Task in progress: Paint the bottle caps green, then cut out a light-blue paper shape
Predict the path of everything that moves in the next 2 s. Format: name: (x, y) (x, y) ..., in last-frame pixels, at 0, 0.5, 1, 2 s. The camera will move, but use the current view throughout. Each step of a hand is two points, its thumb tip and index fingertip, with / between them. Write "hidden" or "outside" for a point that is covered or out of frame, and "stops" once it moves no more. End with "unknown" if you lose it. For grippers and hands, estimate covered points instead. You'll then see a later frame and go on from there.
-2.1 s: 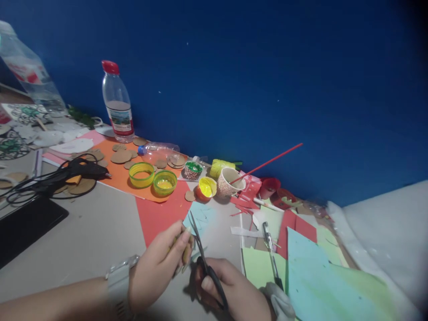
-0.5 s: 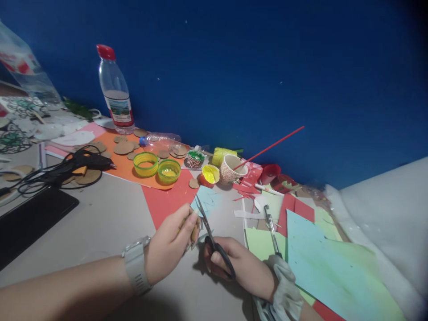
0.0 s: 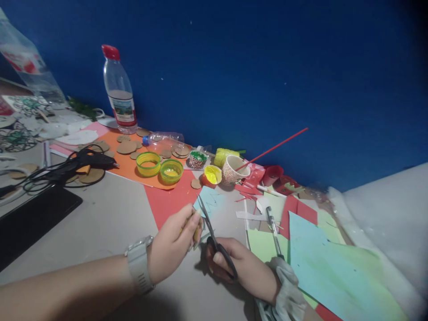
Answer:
right hand: (214, 253)/(216, 264) (214, 253)/(216, 264) (213, 253)/(216, 266) (218, 255)/(209, 270)

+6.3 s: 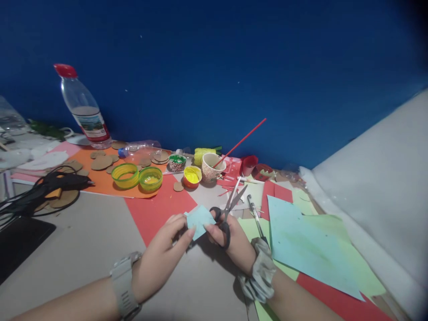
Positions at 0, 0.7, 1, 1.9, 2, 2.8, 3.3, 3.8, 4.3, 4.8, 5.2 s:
black-handled scissors: (225, 213) (222, 213) (219, 216) (227, 215) (225, 215) (201, 232) (198, 238) stops
small light-blue paper piece: (199, 221) (201, 238) (196, 234) (200, 225) (199, 225) (171, 207) (178, 212) stops
left hand: (195, 226)/(198, 238) (195, 235)/(196, 251) (182, 217)/(186, 223) (200, 242)/(197, 217) (200, 239)/(195, 211) (174, 211)/(176, 242) (180, 219)/(177, 243) stops
right hand: (203, 223)/(210, 225) (200, 229)/(207, 227) (199, 234)/(206, 229) (204, 225)/(211, 225) (202, 228)/(210, 228) (201, 243)/(190, 256) (202, 253)/(191, 269) stops

